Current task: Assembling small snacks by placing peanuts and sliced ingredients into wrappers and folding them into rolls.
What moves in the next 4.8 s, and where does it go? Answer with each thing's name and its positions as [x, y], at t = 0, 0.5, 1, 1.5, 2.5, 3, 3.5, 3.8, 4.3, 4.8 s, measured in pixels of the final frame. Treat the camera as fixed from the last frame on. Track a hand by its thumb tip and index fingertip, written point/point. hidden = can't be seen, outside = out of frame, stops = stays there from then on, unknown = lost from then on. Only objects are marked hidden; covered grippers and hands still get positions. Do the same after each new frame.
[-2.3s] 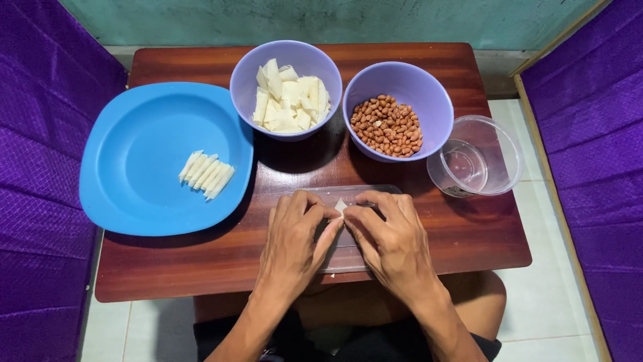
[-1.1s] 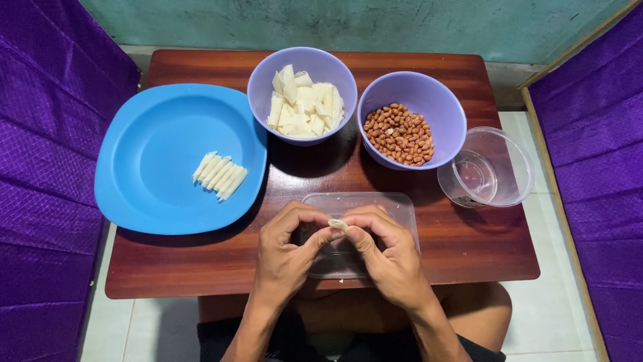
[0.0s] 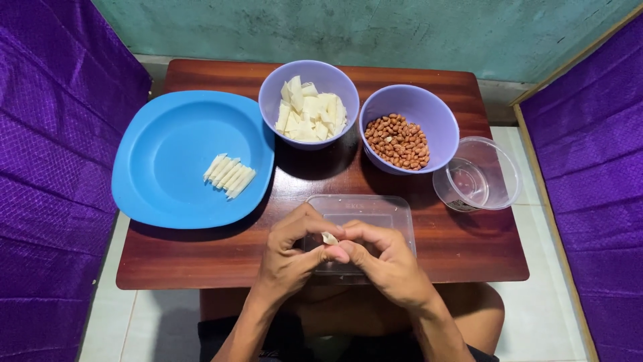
small white wrapper roll: [330, 238] [286, 225] [237, 186] [198, 154] [201, 157] [205, 164] stops
left hand: [346, 253]/[343, 238] [276, 239]/[277, 227] [200, 189]/[201, 187] [188, 157]/[189, 162] [191, 152]/[196, 157] [243, 182]/[245, 169] [327, 227]/[329, 207] [340, 205]/[344, 181] [374, 152]/[381, 159] [374, 152]/[382, 157]
right hand: [339, 251]/[324, 243] [290, 230]/[279, 226] [225, 174]/[219, 167] [212, 152]/[200, 145] [213, 153]/[204, 147] [271, 181]/[254, 171] [379, 235]/[372, 218] [388, 227]/[382, 207] [377, 155]/[376, 126] [404, 128]/[400, 127]

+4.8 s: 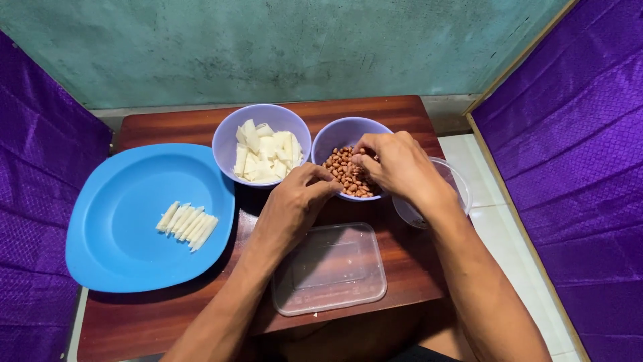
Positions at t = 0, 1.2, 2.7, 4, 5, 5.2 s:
thin white square wrapper: hidden hidden [271, 160] [324, 224] [339, 233] [337, 239]
left hand: [333, 188]/[342, 191] [281, 172]/[291, 158] [273, 169]/[267, 143] [323, 211]/[331, 190] [331, 241]/[333, 237] [325, 243]/[330, 234]
right hand: [361, 160]/[357, 159] [340, 191]/[334, 166] [283, 171]/[273, 150] [329, 229]/[334, 198] [347, 247]/[361, 216] [345, 247]/[351, 210]

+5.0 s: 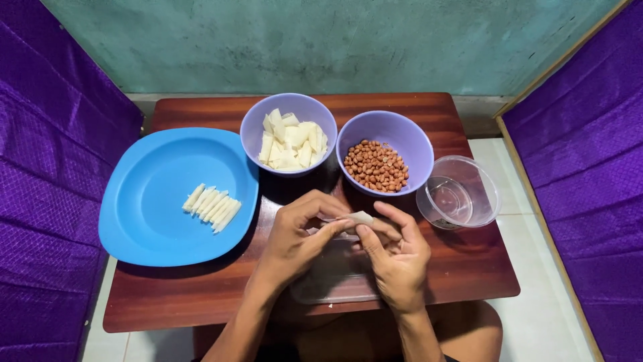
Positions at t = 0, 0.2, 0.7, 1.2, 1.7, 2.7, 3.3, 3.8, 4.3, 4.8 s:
thin white square wrapper: [355, 220] [352, 226] [346, 232] [341, 228] [348, 231] [348, 234] [350, 242] [348, 246] [347, 240] [345, 235]
left hand: [347, 227]/[349, 223] [340, 229]/[345, 221] [340, 235]/[347, 222] [344, 240]/[349, 220] [343, 234]/[349, 229] [337, 234]/[342, 222] [342, 240]/[351, 229] [345, 240]/[349, 231] [344, 237]/[347, 232] [338, 231]/[342, 227]
right hand: [361, 235]/[377, 206] [359, 235]/[367, 199] [357, 239]/[352, 231] [356, 238]/[357, 224] [353, 239]/[355, 222] [358, 237]/[356, 225] [354, 240]/[353, 230] [353, 241]/[352, 227] [354, 241]/[350, 228] [360, 238]/[361, 225]

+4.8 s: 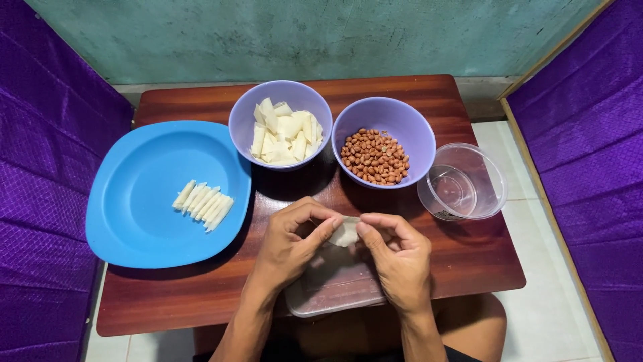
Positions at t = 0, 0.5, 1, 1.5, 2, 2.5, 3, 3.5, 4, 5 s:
thin white square wrapper: [345, 231] [344, 234] [347, 230] [346, 226] [350, 218] [346, 260] [343, 257] [346, 257] [344, 251] [344, 251]
left hand: [337, 227]/[342, 223] [339, 231]/[346, 221] [341, 233]/[345, 221] [335, 227]/[339, 209] [312, 205]/[319, 203] [327, 264]/[330, 244] [325, 267]/[334, 253] [323, 265]/[335, 254] [326, 245]/[340, 226] [353, 193]/[361, 169]
right hand: [361, 233]/[361, 220] [351, 232]/[346, 222] [356, 235]/[358, 218] [355, 233]/[354, 220] [367, 227]/[365, 214] [364, 257]/[365, 229] [358, 267]/[355, 252] [360, 263]/[358, 240] [373, 260]/[365, 240] [393, 145]/[384, 143]

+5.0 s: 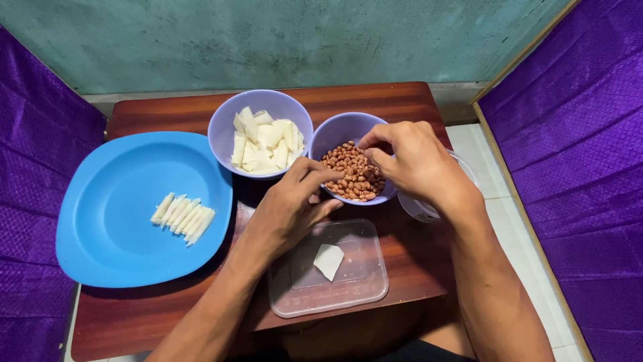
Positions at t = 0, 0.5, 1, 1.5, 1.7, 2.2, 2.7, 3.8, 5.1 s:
left hand: [336, 203]/[343, 179] [337, 201]/[342, 168] [337, 202]/[342, 169] [338, 202]/[342, 171] [337, 202]/[342, 171] [336, 201]/[341, 170] [336, 203]/[340, 174] [336, 204]/[340, 174] [317, 280]/[326, 272]
right hand: [373, 154]/[364, 152] [358, 181]/[356, 175] [356, 179]/[359, 176] [367, 158]/[373, 165] [356, 172]/[366, 175] [352, 180]/[362, 180] [352, 183]/[371, 175] [357, 168]/[361, 166] [340, 280]/[332, 267]

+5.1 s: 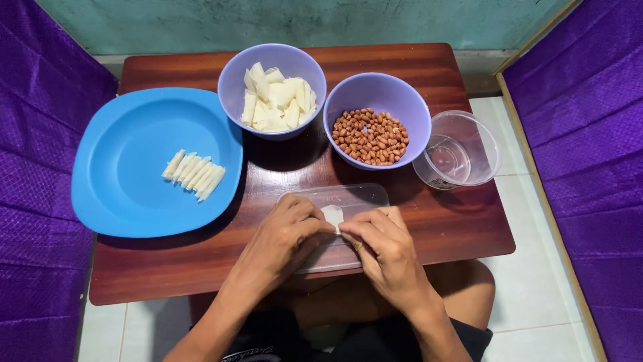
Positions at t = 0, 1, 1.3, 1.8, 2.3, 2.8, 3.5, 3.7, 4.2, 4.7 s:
left hand: [323, 239]/[332, 231] [328, 239]/[331, 211] [324, 235]/[321, 231] [322, 238]/[324, 231] [323, 236]/[318, 231] [322, 235]/[318, 231] [319, 236]/[317, 226] [318, 237]/[317, 229] [318, 231]/[317, 225] [320, 227]/[316, 220]
right hand: [347, 239]/[339, 226] [339, 234]/[336, 226] [334, 233]/[335, 225] [333, 238]/[329, 230] [330, 241]/[329, 229] [330, 236]/[329, 229] [329, 237]/[324, 223] [327, 233]/[323, 224] [327, 227]/[327, 219] [328, 228]/[325, 216]

